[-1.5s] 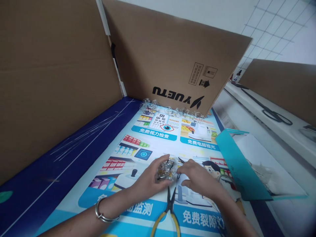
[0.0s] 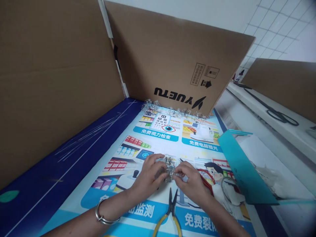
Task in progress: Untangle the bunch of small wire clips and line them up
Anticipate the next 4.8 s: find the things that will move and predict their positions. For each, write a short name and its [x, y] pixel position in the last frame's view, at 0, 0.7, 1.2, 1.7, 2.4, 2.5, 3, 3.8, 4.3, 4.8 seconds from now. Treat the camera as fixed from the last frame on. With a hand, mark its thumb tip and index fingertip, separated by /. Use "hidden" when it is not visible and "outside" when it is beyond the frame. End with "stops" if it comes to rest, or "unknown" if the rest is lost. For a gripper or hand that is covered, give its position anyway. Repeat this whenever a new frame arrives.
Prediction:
left hand: [165, 173]/[167, 170] [167, 176]/[170, 176] [165, 171]/[165, 176] [163, 168]/[163, 171] [166, 172]/[169, 174] [165, 172]/[167, 175] [168, 175]/[166, 177] [160, 170]/[162, 175] [164, 170]/[169, 172] [168, 172]/[169, 173]
right hand: [177, 176]/[176, 175] [174, 175]/[174, 174] [175, 175]/[175, 173] [177, 173]/[177, 174] [175, 177]/[171, 173] [175, 177]/[172, 174] [174, 174]/[175, 175] [172, 176]/[173, 178] [172, 179]/[167, 175] [174, 177]/[167, 174]

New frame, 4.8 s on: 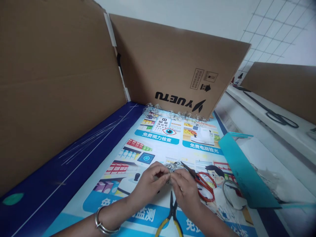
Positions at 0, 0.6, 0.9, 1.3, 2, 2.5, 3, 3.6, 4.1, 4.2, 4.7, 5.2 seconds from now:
tangled bunch of silver wire clips: [173, 169] [172, 169] [171, 171] [171, 171] [170, 171] [170, 169] [171, 172] [171, 175] [171, 175] [171, 175] [168, 176] [166, 176]
left hand: [168, 174]/[170, 176] [165, 177]/[169, 176] [164, 177]/[167, 177] [166, 177]/[167, 178] [167, 180]/[169, 183] [166, 179]/[169, 183] [164, 177]/[170, 178] [165, 178]/[170, 182] [161, 176]/[165, 177] [160, 174]/[163, 175] [158, 168]/[159, 170] [162, 169]/[160, 172]
right hand: [175, 180]/[168, 176] [174, 178]/[167, 176] [175, 177]/[170, 174] [177, 177]/[172, 176] [176, 178]/[169, 175] [175, 181]/[172, 180] [178, 183]/[172, 178] [177, 185]/[170, 180] [179, 183]/[173, 178] [180, 182]/[173, 177] [182, 176]/[179, 178] [178, 177]/[176, 180]

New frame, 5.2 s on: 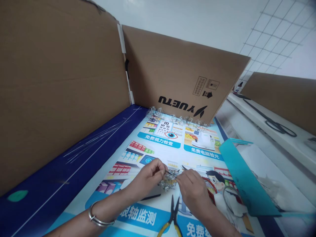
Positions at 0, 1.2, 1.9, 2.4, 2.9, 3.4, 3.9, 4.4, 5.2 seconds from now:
tangled bunch of silver wire clips: [169, 179] [172, 178] [166, 188] [170, 183] [172, 191] [170, 194] [165, 186] [165, 184] [162, 177]
left hand: [165, 172]/[163, 175] [173, 179]/[170, 185] [167, 180]/[171, 164] [167, 189]/[174, 166] [167, 187]/[173, 186] [163, 185]/[169, 186] [159, 180]/[158, 185] [168, 197]/[163, 204] [163, 169]/[158, 165]
right hand: [180, 180]/[178, 183] [179, 184]/[175, 185] [170, 192]/[167, 195] [173, 185]/[176, 193] [172, 200]/[172, 184] [173, 196]/[170, 189] [170, 195]/[168, 187] [169, 198]/[168, 188] [187, 166]/[185, 162]

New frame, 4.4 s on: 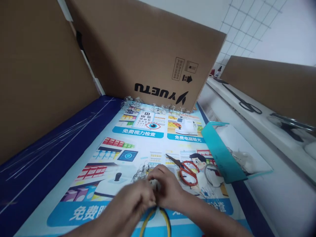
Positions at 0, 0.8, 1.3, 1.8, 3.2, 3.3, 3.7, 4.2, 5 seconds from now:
tangled bunch of silver wire clips: [144, 176] [141, 169] [144, 168] [143, 168] [143, 168] [141, 167] [139, 165] [140, 164] [145, 162]
red-handled scissors: [183, 168] [183, 168] [185, 168] [198, 156] [193, 152] stops
left hand: [146, 188]/[139, 197] [142, 161]/[136, 158] [143, 163]/[138, 161] [141, 163]/[138, 162] [135, 154]/[132, 155] [134, 152]/[131, 154] [134, 152]/[131, 154] [135, 152]/[134, 153] [143, 173]/[143, 166]
right hand: [152, 187]/[149, 178] [169, 153]/[167, 149] [180, 170]/[180, 164] [196, 148]/[196, 147] [158, 161]/[152, 160] [156, 160]/[149, 161] [148, 167]/[146, 167] [147, 167]/[148, 168] [150, 166]/[150, 166]

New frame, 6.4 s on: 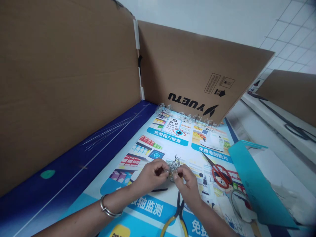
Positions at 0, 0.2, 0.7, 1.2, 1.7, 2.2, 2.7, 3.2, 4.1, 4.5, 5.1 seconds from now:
left hand: [167, 173]/[168, 173] [167, 172]/[169, 172] [167, 173]/[170, 172] [167, 171]/[168, 169] [170, 172]/[170, 171] [171, 172]/[170, 171] [169, 179]/[172, 171] [166, 178]/[173, 173] stops
right hand: [177, 174]/[177, 178] [177, 174]/[179, 173] [176, 175]/[172, 168] [177, 174]/[173, 168] [176, 173]/[177, 173] [178, 174]/[174, 173] [180, 170]/[179, 173] [180, 173]/[181, 174] [178, 174]/[178, 175] stops

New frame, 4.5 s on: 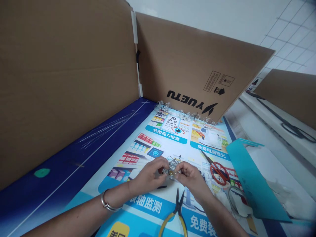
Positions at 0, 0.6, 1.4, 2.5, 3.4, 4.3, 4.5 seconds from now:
tangled bunch of silver wire clips: [173, 168] [174, 168] [175, 165] stops
left hand: [165, 174]/[168, 171] [166, 174]/[171, 170] [167, 173]/[172, 172] [168, 164]/[166, 169] [166, 169]/[170, 167] [167, 180]/[173, 181] [167, 178]/[174, 179]
right hand: [175, 174]/[177, 173] [176, 174]/[175, 172] [178, 171]/[177, 171] [177, 169]/[177, 169] [178, 168]/[178, 170] [181, 166]/[179, 165] [181, 166]/[179, 164]

